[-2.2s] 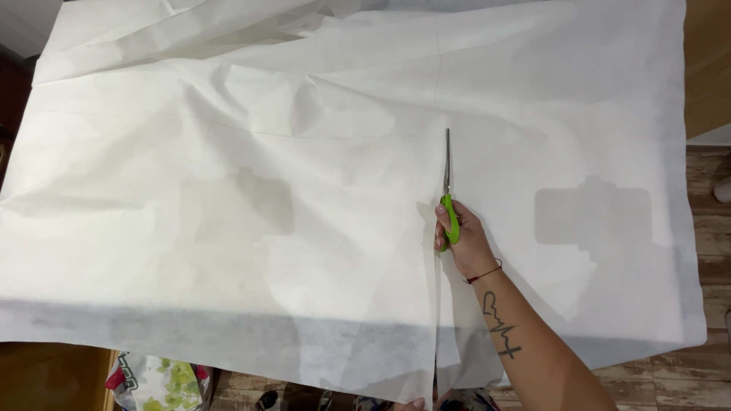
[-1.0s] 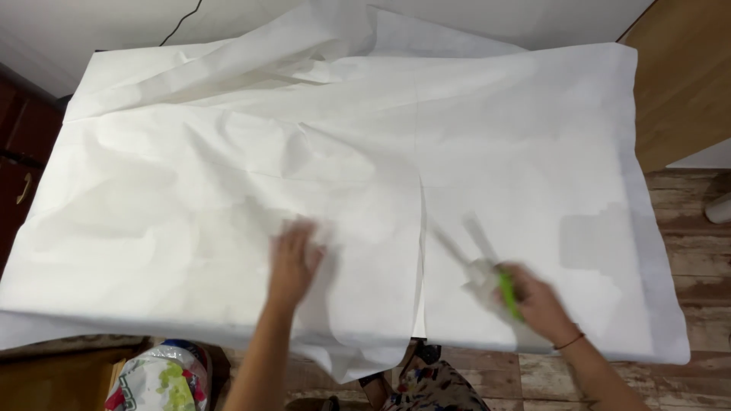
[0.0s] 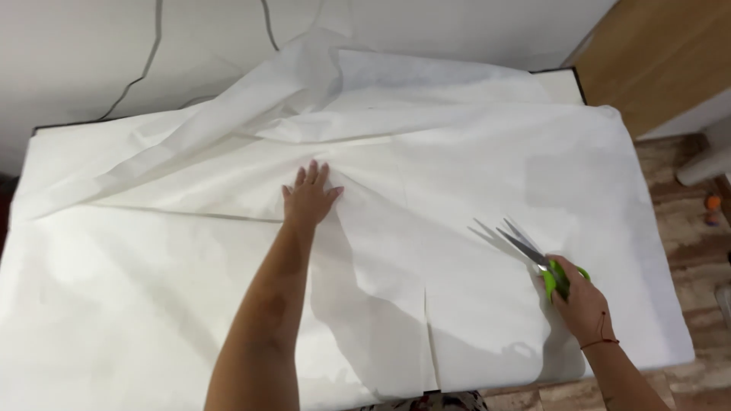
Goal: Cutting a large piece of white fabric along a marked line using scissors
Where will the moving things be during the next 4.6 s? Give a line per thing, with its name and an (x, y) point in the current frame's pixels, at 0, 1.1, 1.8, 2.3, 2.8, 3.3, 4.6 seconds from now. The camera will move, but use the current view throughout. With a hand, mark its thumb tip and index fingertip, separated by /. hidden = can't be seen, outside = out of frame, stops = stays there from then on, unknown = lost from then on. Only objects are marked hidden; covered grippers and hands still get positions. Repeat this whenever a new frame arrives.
green-handled scissors: (541, 261) (457, 351) (424, 300) (423, 296) (425, 293) (425, 268) (418, 247)
large white fabric sheet: (348, 240) (342, 243) (333, 241) stops
left hand: (340, 187)/(324, 164) (410, 305)/(405, 306) (413, 310)/(404, 311) (412, 314)/(404, 313) (412, 314)/(407, 312) (414, 315)/(405, 315) (408, 320)/(405, 321)
right hand: (550, 286)/(550, 259) (467, 372)/(447, 363) (421, 318)/(414, 313) (417, 314)/(413, 312) (417, 313)/(415, 308) (419, 286)/(418, 283) (409, 265)/(422, 283)

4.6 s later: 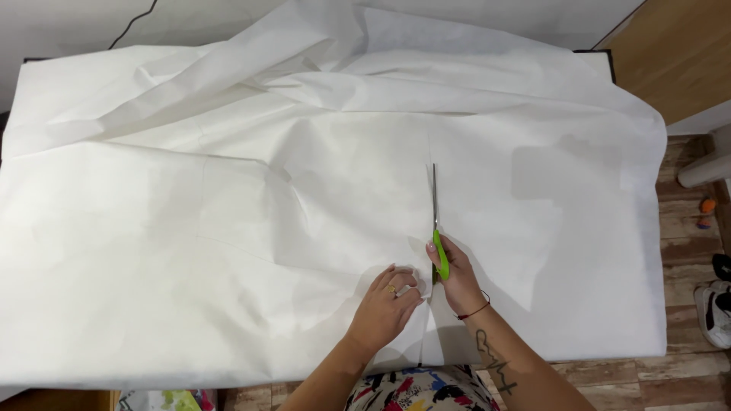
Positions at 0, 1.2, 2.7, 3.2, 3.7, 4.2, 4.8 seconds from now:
green-handled scissors: (436, 225) (436, 203) (443, 196) (568, 258) (588, 302) (579, 207) (551, 127)
large white fabric sheet: (345, 211) (341, 215) (340, 213) (343, 232) (339, 246) (343, 247) (355, 210)
left hand: (419, 297)/(417, 296) (420, 301)/(416, 306) (415, 312)/(409, 316) (392, 364)/(386, 361) (325, 304)/(297, 271) (244, 204)/(221, 184) (276, 103)/(249, 79)
right hand: (427, 242)/(437, 261) (427, 216)/(435, 234) (439, 210)/(431, 210) (574, 288)/(576, 254) (589, 331)/(601, 299) (577, 227)/(590, 199) (557, 155)/(560, 126)

